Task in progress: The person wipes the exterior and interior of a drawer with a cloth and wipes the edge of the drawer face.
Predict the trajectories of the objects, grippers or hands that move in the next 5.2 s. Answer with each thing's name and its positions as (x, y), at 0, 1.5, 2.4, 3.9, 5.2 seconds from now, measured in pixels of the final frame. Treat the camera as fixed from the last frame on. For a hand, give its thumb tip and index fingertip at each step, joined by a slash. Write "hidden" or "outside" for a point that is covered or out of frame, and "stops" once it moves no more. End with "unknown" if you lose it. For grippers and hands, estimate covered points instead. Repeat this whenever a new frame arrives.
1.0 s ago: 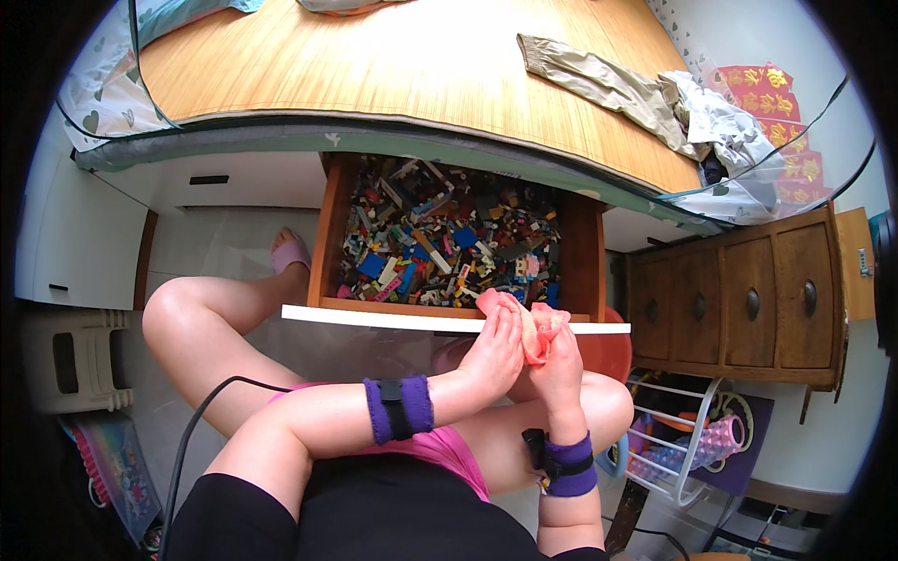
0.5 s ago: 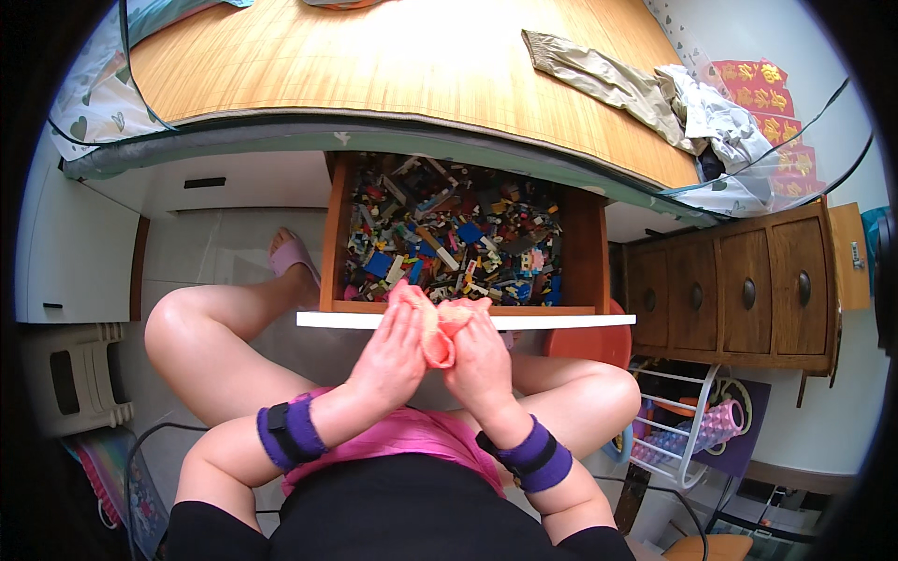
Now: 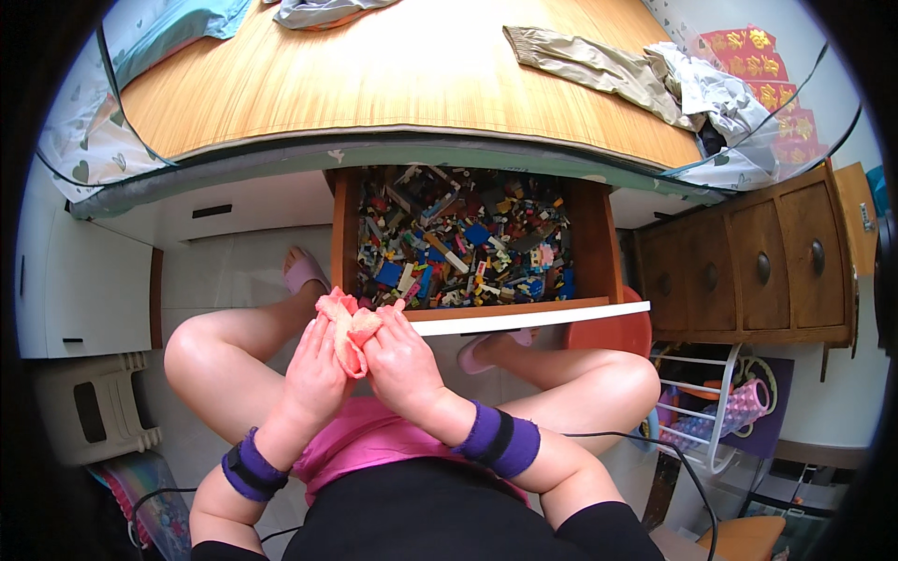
pink cleaning cloth: (352, 330) (627, 305) (616, 316) (482, 331) (406, 328)
left hand: (353, 360)/(353, 319) (601, 330)/(614, 307) (616, 322)/(612, 300) (509, 317)/(494, 316) (429, 308)/(428, 329)
right hand: (372, 358)/(368, 332) (623, 326)/(634, 311) (606, 319)/(606, 313) (479, 321)/(465, 303) (404, 313)/(389, 303)

